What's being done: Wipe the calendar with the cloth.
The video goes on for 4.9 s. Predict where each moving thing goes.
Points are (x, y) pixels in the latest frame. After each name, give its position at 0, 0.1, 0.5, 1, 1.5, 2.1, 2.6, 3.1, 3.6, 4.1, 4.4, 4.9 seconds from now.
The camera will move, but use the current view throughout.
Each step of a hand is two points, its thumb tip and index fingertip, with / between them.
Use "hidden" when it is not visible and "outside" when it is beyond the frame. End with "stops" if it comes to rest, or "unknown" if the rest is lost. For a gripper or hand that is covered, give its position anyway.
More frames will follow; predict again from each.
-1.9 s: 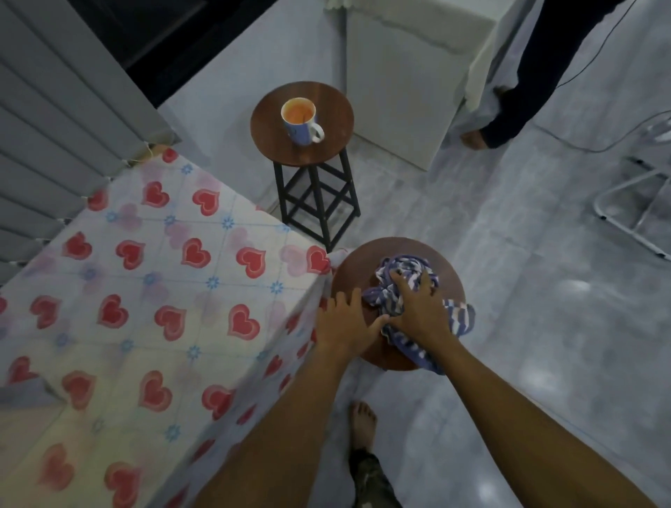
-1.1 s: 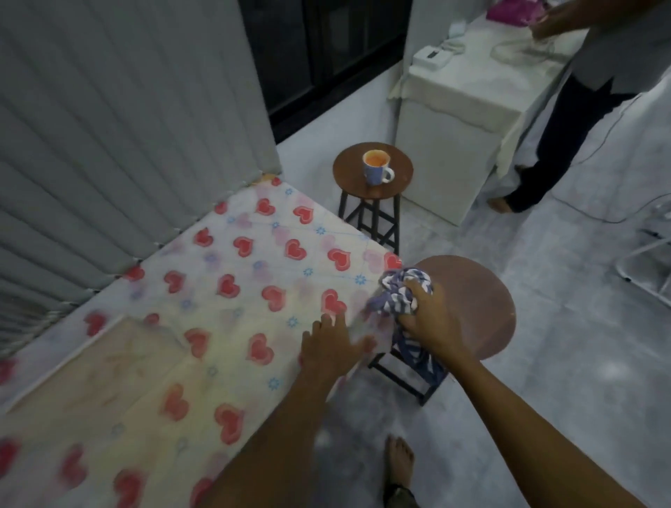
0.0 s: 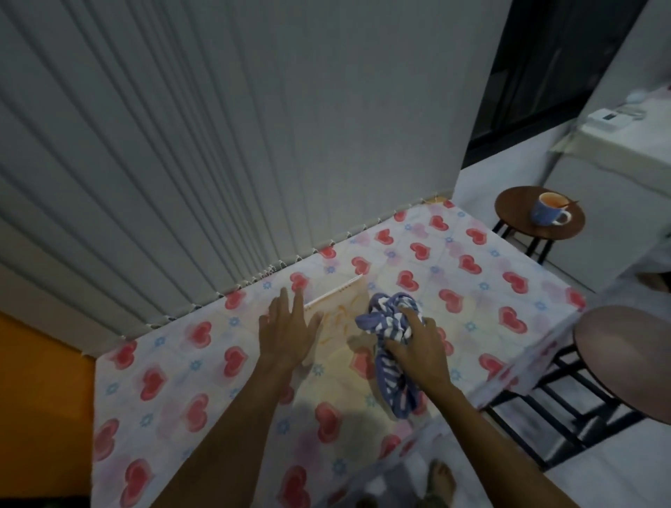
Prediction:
blue and white striped cloth: (392, 344) (393, 346) (398, 343) (376, 327) (330, 347) (332, 308) (338, 362) (349, 316) (348, 333) (331, 343) (343, 308) (336, 298)
cream desk calendar: (331, 317) (331, 317) (333, 318) (328, 312) (325, 333) (324, 340) (325, 342) (325, 340) (327, 333) (329, 330) (330, 332) (333, 337)
left hand: (320, 310)/(297, 286) (325, 308)/(311, 283) (319, 294)/(322, 296) (296, 302)/(306, 312) (294, 321)/(292, 312) (295, 327)/(293, 311) (295, 333)/(296, 321) (294, 329)/(292, 316) (298, 321)/(296, 307) (299, 322)/(300, 304) (300, 319)/(302, 303) (302, 328)/(302, 310)
right hand: (387, 335)/(397, 309) (390, 339)/(401, 312) (393, 336)/(407, 309) (369, 326)/(382, 295) (327, 359)/(326, 325) (327, 297)/(329, 282) (340, 376)/(332, 355) (347, 305)/(346, 297) (342, 334)/(340, 308) (321, 354)/(322, 326) (339, 299)/(338, 280) (331, 297)/(326, 281)

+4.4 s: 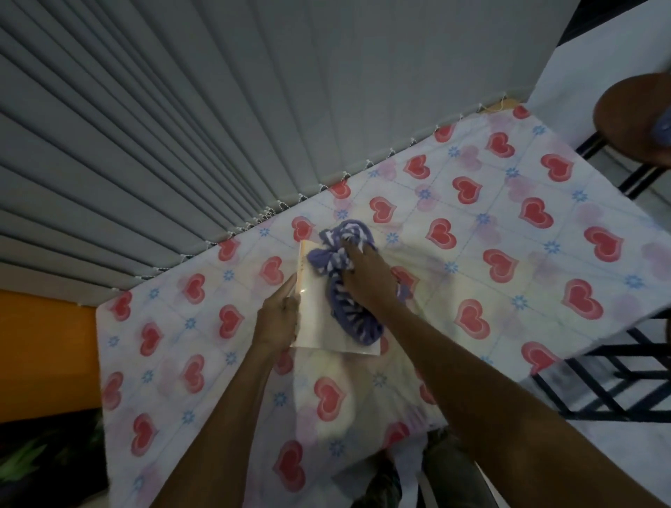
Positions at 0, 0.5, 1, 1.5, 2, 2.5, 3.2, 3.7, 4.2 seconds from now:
blue and white striped cloth: (350, 277) (343, 265) (337, 345) (374, 324) (356, 317) (327, 373) (370, 398) (391, 399) (412, 384)
cream desk calendar: (335, 300) (340, 306) (335, 303) (333, 307) (336, 307) (336, 313) (336, 310) (341, 311) (335, 308)
left hand: (293, 294)/(297, 272) (296, 304)/(298, 280) (291, 302)/(295, 286) (290, 303)/(291, 285) (289, 303)/(292, 287) (290, 301)/(294, 284) (311, 279)/(320, 261) (316, 282)/(312, 257) (348, 285)/(333, 258)
right hand: (345, 265)/(347, 238) (336, 263)/(330, 241) (336, 352)/(328, 333) (376, 312)/(375, 287) (349, 330)/(352, 296) (326, 371)/(327, 337) (376, 343)/(379, 321) (396, 347)/(398, 326) (414, 334)/(416, 304)

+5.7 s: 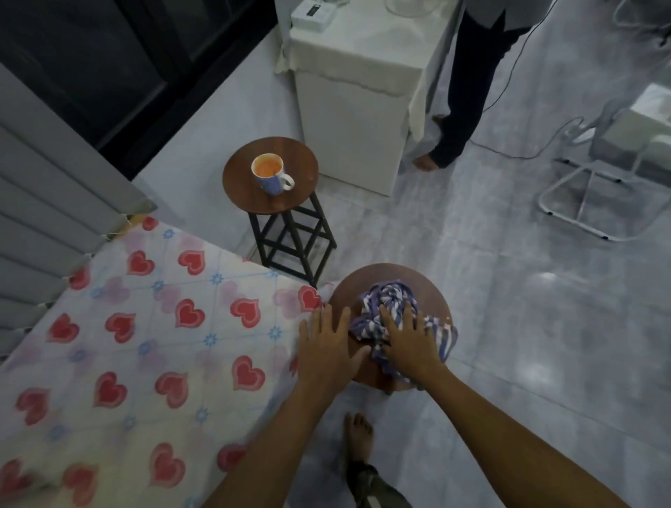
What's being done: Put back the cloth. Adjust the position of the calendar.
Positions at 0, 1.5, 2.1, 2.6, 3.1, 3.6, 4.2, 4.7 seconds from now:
blue and white striped cloth: (396, 323) (236, 467) (236, 467) hidden hidden hidden hidden hidden
left hand: (368, 342)/(344, 304) outside outside outside outside outside outside outside
right hand: (377, 343)/(387, 303) outside outside outside outside outside outside outside

